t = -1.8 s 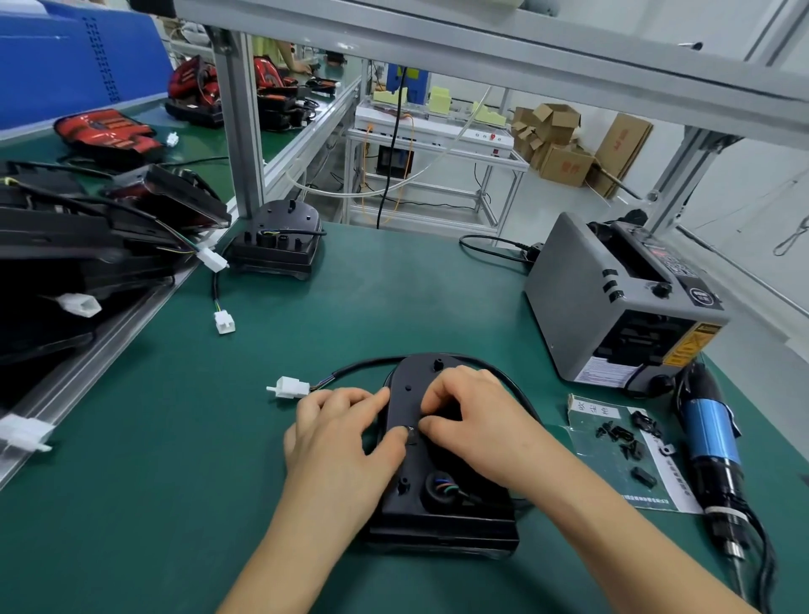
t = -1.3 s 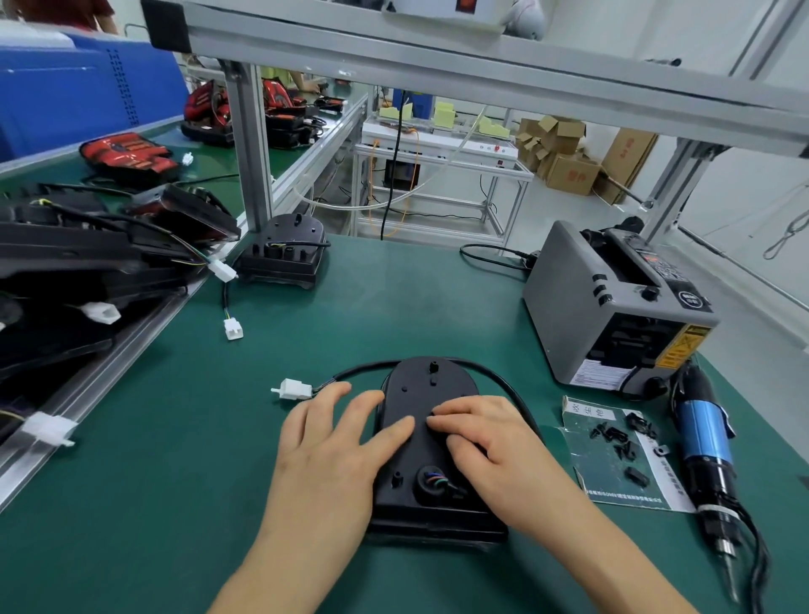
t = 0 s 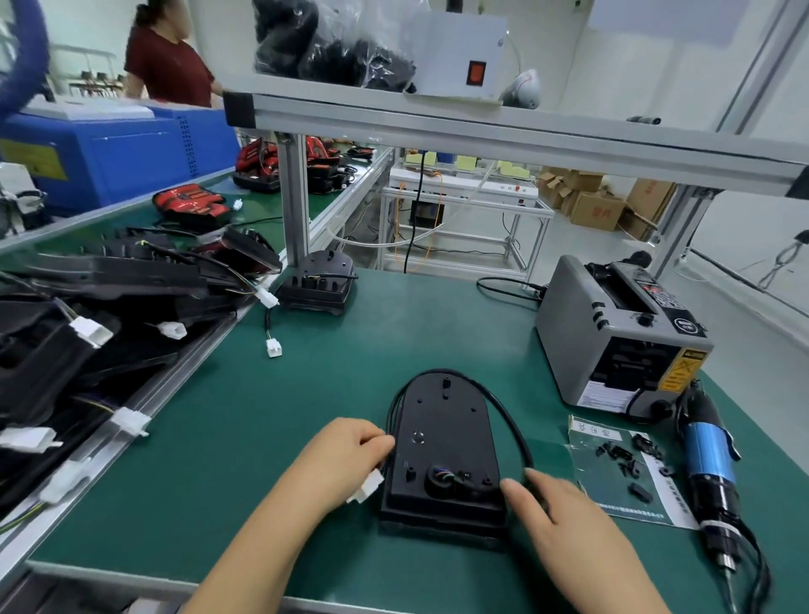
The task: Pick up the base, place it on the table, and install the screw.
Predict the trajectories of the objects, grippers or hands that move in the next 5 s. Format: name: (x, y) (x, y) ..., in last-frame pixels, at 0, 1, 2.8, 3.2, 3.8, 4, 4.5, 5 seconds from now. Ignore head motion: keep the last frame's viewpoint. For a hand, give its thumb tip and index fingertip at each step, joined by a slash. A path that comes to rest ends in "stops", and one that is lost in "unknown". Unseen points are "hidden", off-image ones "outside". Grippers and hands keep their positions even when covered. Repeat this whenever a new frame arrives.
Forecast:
black plastic base with cable: (444, 456) (427, 423) hidden hidden (137, 240) (176, 237) stops
black plastic base with cable: (321, 281) (321, 281) (321, 281) (321, 281) (321, 281) (321, 281) (327, 275) (354, 303)
left hand: (389, 434)/(374, 464) (420, 438)/(414, 423) unknown
right hand: (503, 474)/(516, 454) (460, 407)/(468, 374) unknown

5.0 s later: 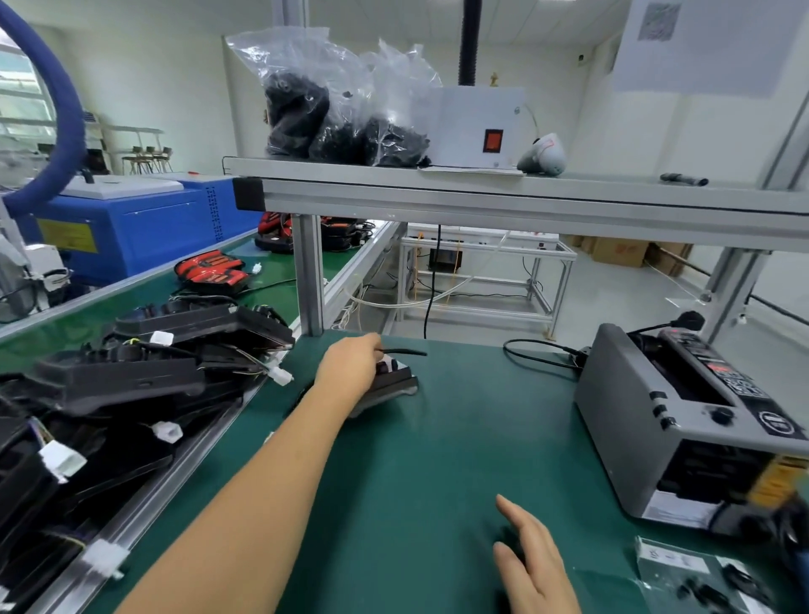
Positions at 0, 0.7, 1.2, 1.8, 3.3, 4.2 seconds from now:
black plastic base with cable: (369, 384) (457, 548) (456, 566) (453, 566) (470, 568) (466, 571)
left hand: (370, 349)/(373, 350) (466, 570)/(476, 569) outside/(475, 583) (458, 599)/(477, 597) outside outside
right hand: (491, 550)/(482, 500) (524, 597)/(535, 543) outside/(485, 605) (494, 605)/outside (633, 603)/(621, 593) outside

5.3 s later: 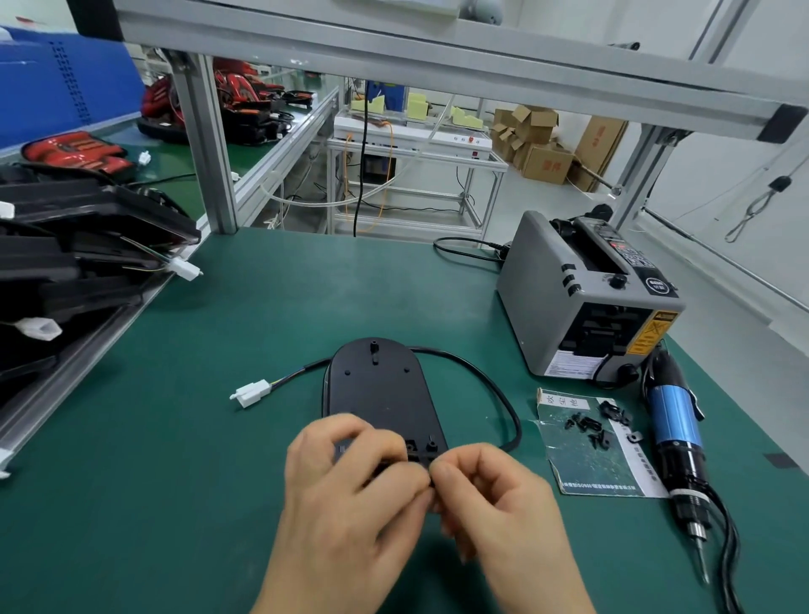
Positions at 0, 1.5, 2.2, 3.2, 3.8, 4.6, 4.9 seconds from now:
small black cable clamp: (430, 471) (412, 444) stops
small black screw: hidden hidden hidden hidden (569, 423) (460, 439) (418, 449)
left hand: (426, 471)/(422, 480) (401, 431)/(410, 442) (409, 460)/(409, 445) (405, 476)/(407, 464) (407, 476)/(409, 472) (409, 470)/(406, 465) (410, 470)/(407, 461)
right hand: (427, 468)/(425, 478) (420, 450)/(415, 445) (411, 456)/(413, 437) (409, 464)/(413, 461) (579, 402)/(570, 392) (462, 449)/(473, 465) (414, 455)/(421, 465)

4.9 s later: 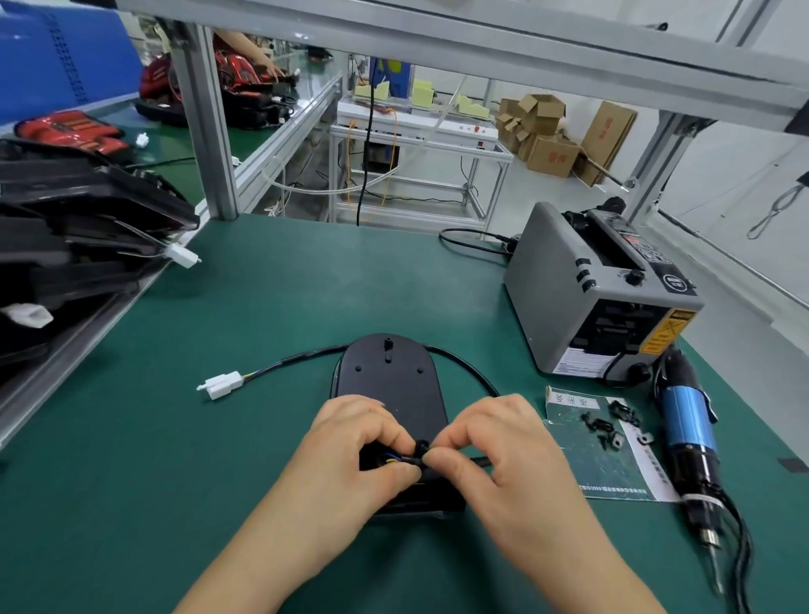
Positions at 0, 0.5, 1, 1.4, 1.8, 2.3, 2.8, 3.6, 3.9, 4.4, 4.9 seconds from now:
left hand: (417, 471)/(414, 462) (417, 472)/(414, 468) (415, 474)/(413, 470) (414, 475)/(415, 467) (415, 475)/(416, 468) (417, 472)/(413, 466) (410, 500)/(399, 446) (412, 472)/(409, 452) (412, 472)/(410, 452) (442, 490)/(409, 442) (423, 469)/(423, 463)
right hand: (423, 457)/(429, 467) (409, 434)/(433, 453) (407, 436)/(434, 446) (405, 433)/(418, 434) (410, 432)/(420, 437) (420, 436)/(429, 455) (418, 447)/(422, 451) (412, 451)/(426, 454) stops

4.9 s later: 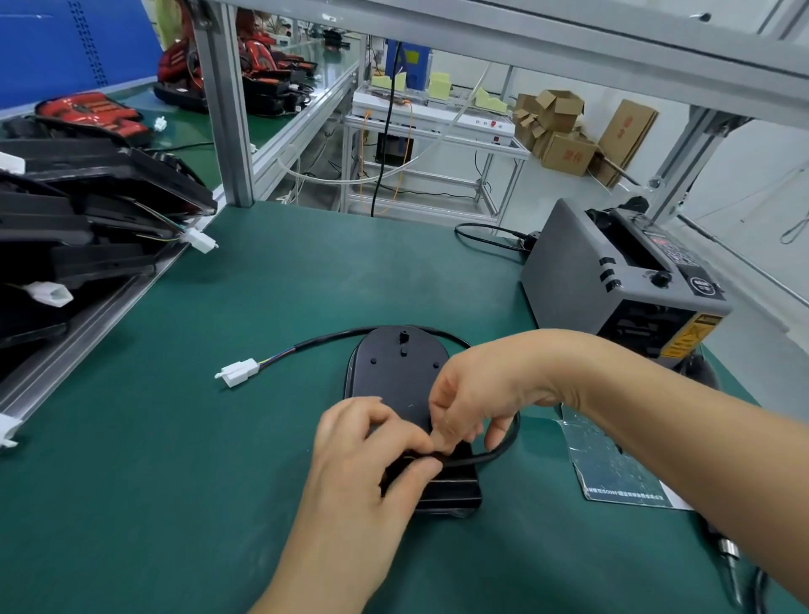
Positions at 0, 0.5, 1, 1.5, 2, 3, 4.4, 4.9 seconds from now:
blue and black electric screwdriver: hidden hidden hidden hidden hidden (773, 425) (531, 263) (514, 265)
left hand: (440, 465)/(441, 459) (401, 468)/(420, 463) (395, 478)/(415, 465) (398, 474)/(418, 467) (402, 473)/(416, 466) (400, 479)/(418, 468) (392, 471)/(412, 460) (392, 470)/(412, 459)
right hand: (428, 447)/(445, 445) (425, 439)/(441, 447) (421, 438)/(440, 445) (413, 429)/(438, 446) (599, 389)/(620, 413) (729, 381)/(719, 402) (497, 213)/(520, 202) (476, 218)/(500, 202)

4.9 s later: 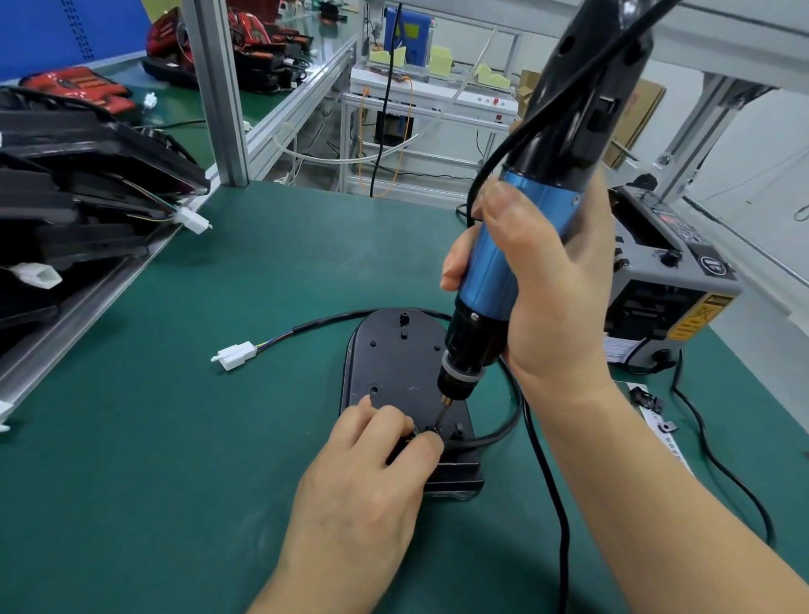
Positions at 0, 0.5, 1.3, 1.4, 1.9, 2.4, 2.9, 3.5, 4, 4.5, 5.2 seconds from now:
blue and black electric screwdriver: hidden hidden hidden hidden hidden outside (772, 441) (750, 448) (750, 443) (787, 458) (787, 458)
left hand: (392, 453)/(413, 442) (391, 451)/(414, 445) (399, 448)/(415, 451) (402, 445)/(414, 452) (400, 463)/(431, 444) (428, 450)/(438, 450) (427, 450)/(436, 448) (412, 460)/(437, 450) (427, 449)/(437, 452) (466, 465)/(462, 460) (441, 470)/(451, 464)
right hand: (482, 188)/(507, 171) (470, 196)/(485, 180) (474, 193)/(495, 178) (472, 193)/(497, 184) (514, 177)/(532, 159) outside (703, 377)/(718, 399) (684, 403)/(742, 416) (680, 401)/(745, 383) (682, 348)/(672, 339) (656, 312)/(665, 308)

